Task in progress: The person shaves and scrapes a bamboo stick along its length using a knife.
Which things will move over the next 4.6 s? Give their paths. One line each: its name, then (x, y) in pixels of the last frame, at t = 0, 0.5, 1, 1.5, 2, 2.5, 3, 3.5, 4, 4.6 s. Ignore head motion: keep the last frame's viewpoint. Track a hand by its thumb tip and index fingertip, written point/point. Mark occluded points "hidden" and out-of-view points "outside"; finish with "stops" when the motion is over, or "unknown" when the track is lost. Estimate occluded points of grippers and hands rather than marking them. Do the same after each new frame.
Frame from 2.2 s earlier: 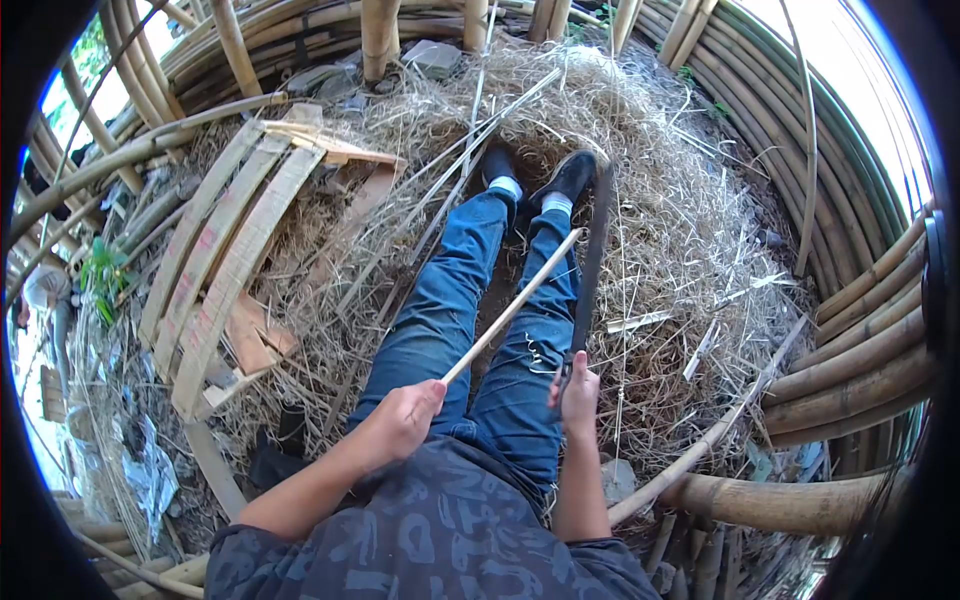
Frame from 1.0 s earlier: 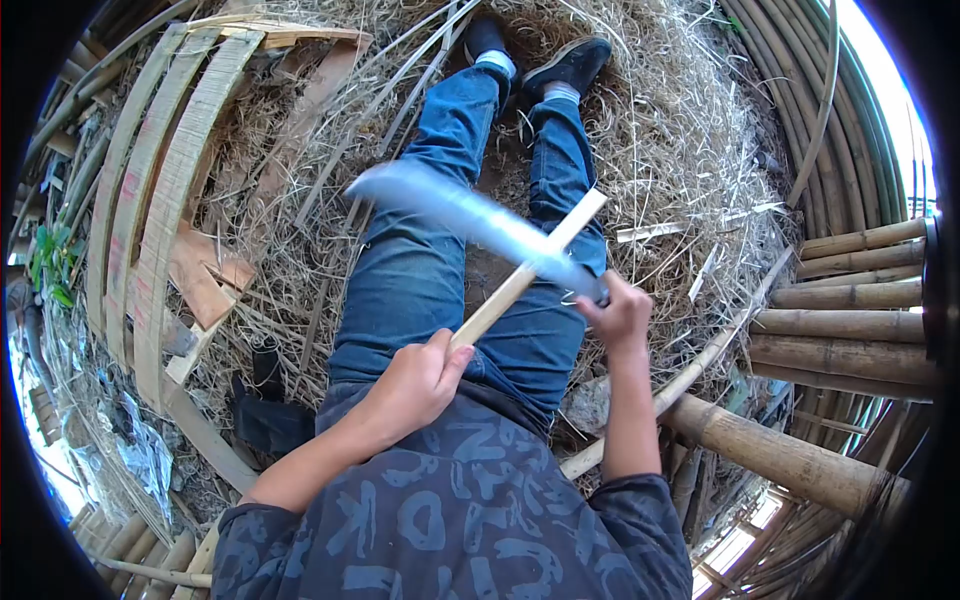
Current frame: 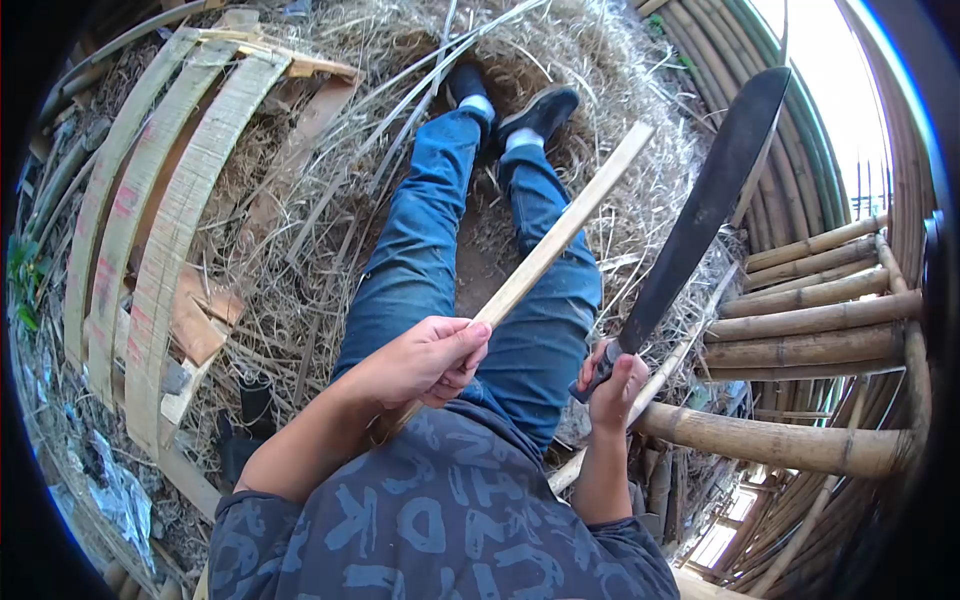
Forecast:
bamboo stick: (519, 283) (634, 315) (605, 273) (591, 241) (583, 246) (588, 254) (595, 252) (593, 255) (604, 283) (596, 278)
large machete knife: (690, 240) (504, 277) (565, 254) (535, 246) (575, 211) (567, 211) (602, 194) (618, 159) (688, 246) (584, 229)
left hand: (489, 328)/(473, 367) (575, 354)/(554, 394) (574, 300)/(557, 338) (557, 275)/(535, 311) (560, 275)/(538, 311) (566, 283)/(547, 315) (567, 287)/(551, 318) (568, 292)/(554, 323) (571, 312)/(549, 340) (580, 303)/(563, 332)
right hand: (631, 355)/(595, 362) (627, 387)/(663, 367) (625, 326)/(649, 330) (613, 292)/(641, 284) (638, 284)/(659, 297) (642, 269)/(661, 268) (646, 265)/(664, 278) (674, 235)/(676, 247) (678, 296)/(649, 308) (637, 287)/(659, 287)

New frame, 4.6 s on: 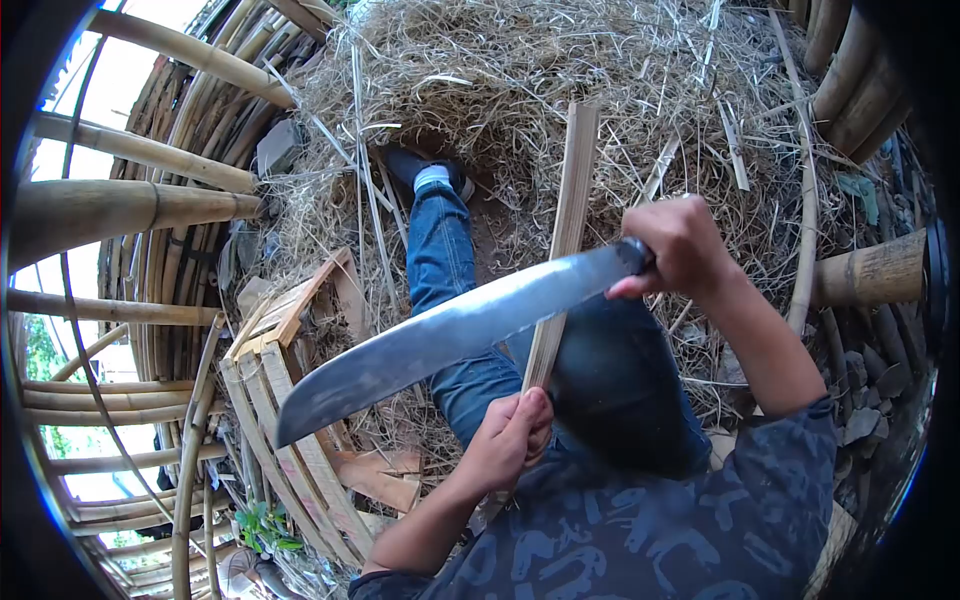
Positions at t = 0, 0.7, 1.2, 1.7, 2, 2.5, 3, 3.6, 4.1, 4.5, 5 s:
bamboo stick: (549, 330) (543, 313) (535, 312) (542, 324) (552, 322) (562, 317) (542, 321) (539, 323) (543, 330) (530, 339) (526, 329)
large machete knife: (473, 321) (490, 211) (478, 163) (508, 85) (474, 194) (691, 68) (468, 175) (484, 178) (483, 313) (508, 254) (450, 296)
left hand: (535, 386)/(533, 427) (525, 382)/(528, 423) (519, 389)/(522, 426) (523, 403)/(520, 438) (527, 402)/(517, 436) (547, 387)/(523, 423) (535, 375)/(525, 425) (532, 374)/(523, 426) (536, 374)/(526, 425) (528, 379)/(516, 428) (524, 380)/(512, 427)
right hand: (603, 299)/(654, 243) (629, 253)/(686, 218) (626, 197)/(675, 173) (637, 157)/(680, 162) (591, 226)/(647, 213) (739, 222)/(707, 263) (613, 215)/(665, 196) (620, 229)/(663, 202) (603, 294)/(642, 235) (628, 253)/(668, 206) (583, 263)/(626, 214)

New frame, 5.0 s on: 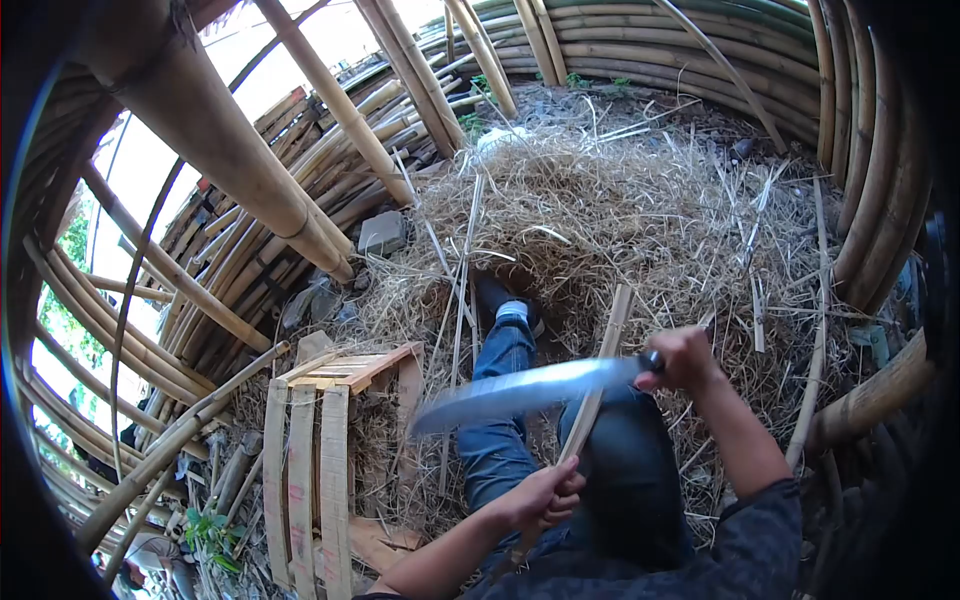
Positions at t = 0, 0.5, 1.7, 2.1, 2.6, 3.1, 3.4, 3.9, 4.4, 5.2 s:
bamboo stick: (585, 418) (594, 421) (607, 405) (617, 406) (613, 406) (611, 416) (619, 415) (613, 419) (610, 424) (607, 440)
large machete knife: (537, 387) (541, 412) (657, 326) (723, 349) (587, 312) (563, 367) (578, 342) (616, 289) (598, 301) (624, 265)
left hand: (574, 455)/(556, 487) (581, 454)/(565, 489) (584, 455)/(566, 489) (597, 449)/(578, 482) (595, 458)/(588, 488) (596, 461)/(587, 491) (603, 460)/(594, 492) (598, 468)/(588, 493) (595, 473)/(586, 498) (583, 486)/(570, 510)
right hand: (632, 379)/(664, 354) (632, 388)/(670, 356) (676, 377)/(688, 395) (712, 380)/(709, 393) (669, 356)/(703, 346) (659, 380)/(697, 360) (666, 393)/(702, 376) (691, 350)/(719, 348) (681, 359)/(713, 346) (679, 340)/(692, 368)

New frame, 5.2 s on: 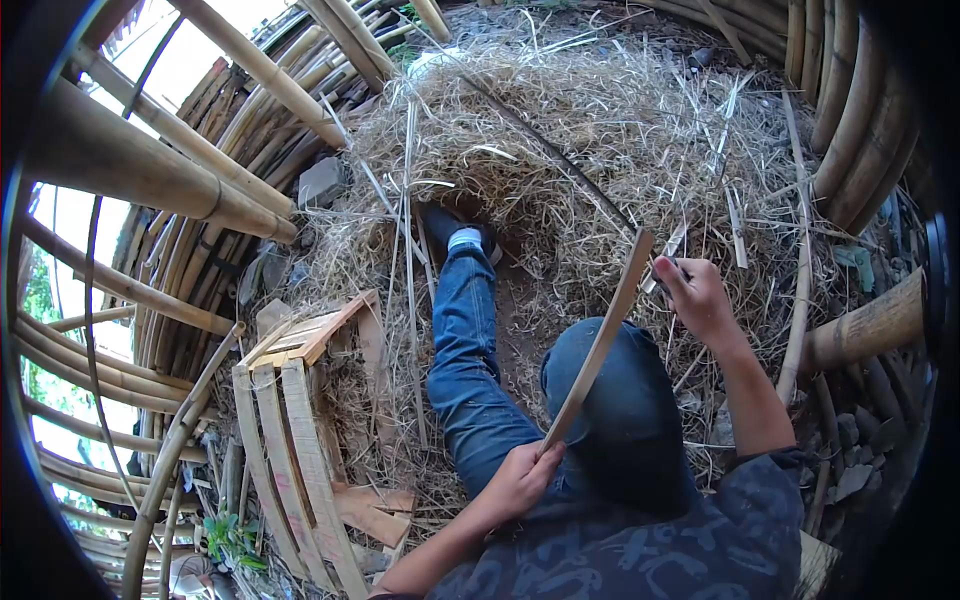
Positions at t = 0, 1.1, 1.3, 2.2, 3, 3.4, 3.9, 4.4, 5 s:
bamboo stick: (582, 387) (609, 375) (620, 371) (637, 385) (617, 384) (630, 374) (622, 386) (632, 352) (635, 388)
large machete knife: (578, 177) (543, 343) (640, 187) (616, 225) (589, 278) (540, 414) (650, 207) (555, 416) (662, 239)
left hand: (560, 444)/(550, 471) (597, 424)/(588, 430) (610, 426)/(600, 434) (615, 439)/(605, 444) (620, 423)/(618, 444) (613, 431)/(603, 430) (611, 435)/(596, 435) (611, 431)/(601, 425) (618, 437)/(605, 435)
right hand: (656, 264)/(674, 294) (668, 342)/(703, 295) (735, 271)/(751, 268) (694, 294)/(708, 309) (688, 403)/(698, 375) (653, 424)/(688, 384) (704, 299)/(726, 294) (663, 390)/(700, 343) (714, 305)/(724, 319)

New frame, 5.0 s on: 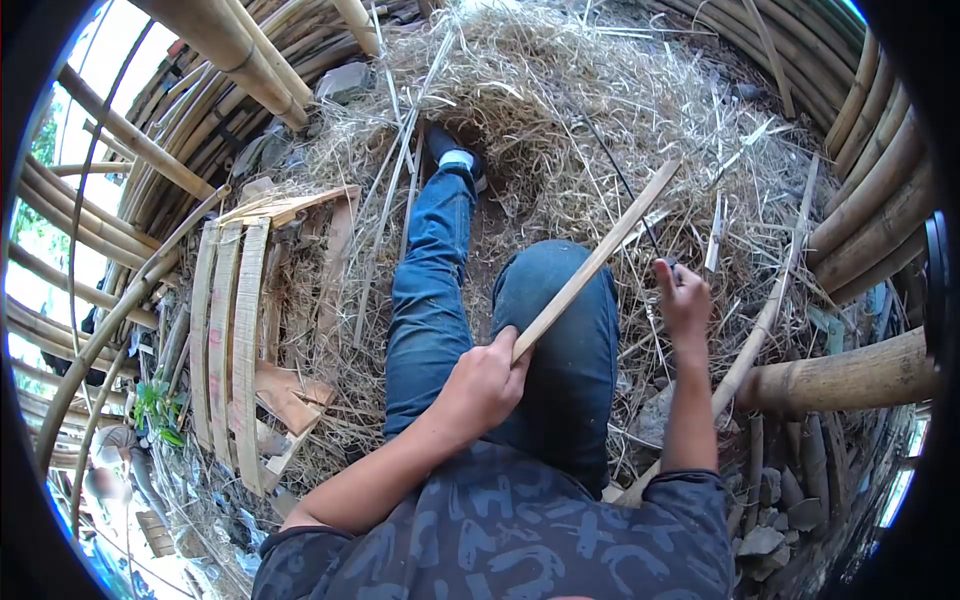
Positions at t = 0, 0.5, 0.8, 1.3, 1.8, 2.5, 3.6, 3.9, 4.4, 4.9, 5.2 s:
bamboo stick: (555, 304) (545, 291) (545, 301) (529, 313) (514, 326) (507, 328) (519, 313) (512, 308) (502, 326) (508, 307) (473, 355)
large machete knife: (627, 190) (691, 198) (464, 218) (458, 214) (475, 188) (471, 201) (444, 241) (449, 239) (448, 221) (450, 228) (442, 230)
left hand: (524, 347)/(514, 345) (525, 328)/(510, 354) (524, 330)/(512, 349) (506, 351)/(495, 365) (491, 367)/(481, 381) (483, 365)/(472, 381) (511, 334)/(501, 343) (490, 343)/(480, 351) (485, 360)/(478, 374) (490, 348)/(484, 357) (451, 398)/(450, 398)
right hand: (660, 264)/(671, 293) (641, 280)/(632, 298) (576, 325)/(609, 315) (562, 319)/(602, 311) (567, 316)/(605, 315) (567, 308)/(600, 307) (551, 321)/(599, 308) (557, 312)/(601, 303) (553, 311)/(596, 298) (552, 308)/(593, 294) (546, 312)/(590, 299)

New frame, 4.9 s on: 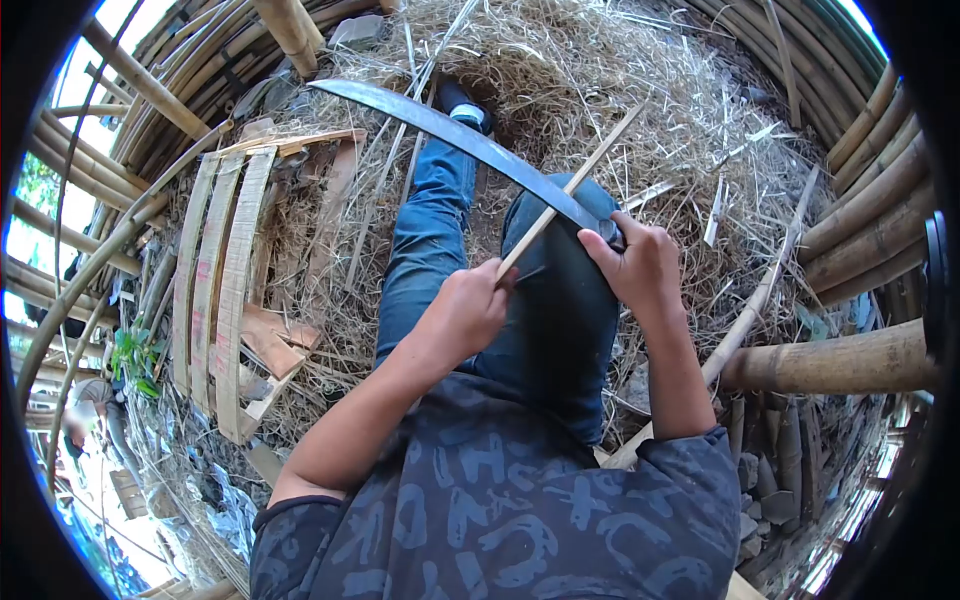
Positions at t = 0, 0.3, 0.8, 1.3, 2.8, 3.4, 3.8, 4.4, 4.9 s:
bamboo stick: (533, 232) (492, 280) (546, 226) (529, 252) (519, 252) (529, 247) (432, 197) (336, 267) (423, 197)
large machete knife: (483, 150) (476, 150) (464, 165) (468, 156) (434, 215) (644, 123) (630, 86) (299, 237) (340, 222)
left hand: (512, 272)/(502, 283) (465, 323)/(462, 325) (539, 249)/(528, 256) (516, 281)/(506, 283) (516, 270)/(507, 275) (510, 275)/(502, 286) (425, 230)/(416, 261) (331, 290)/(334, 326) (396, 250)/(391, 266)
right hand: (578, 234)/(613, 232) (573, 237)/(611, 235) (575, 246)/(614, 236) (578, 243)/(611, 226) (556, 256)/(606, 237) (666, 203)/(664, 242) (644, 192)/(638, 221) (397, 229)/(463, 198) (428, 223)/(485, 200)

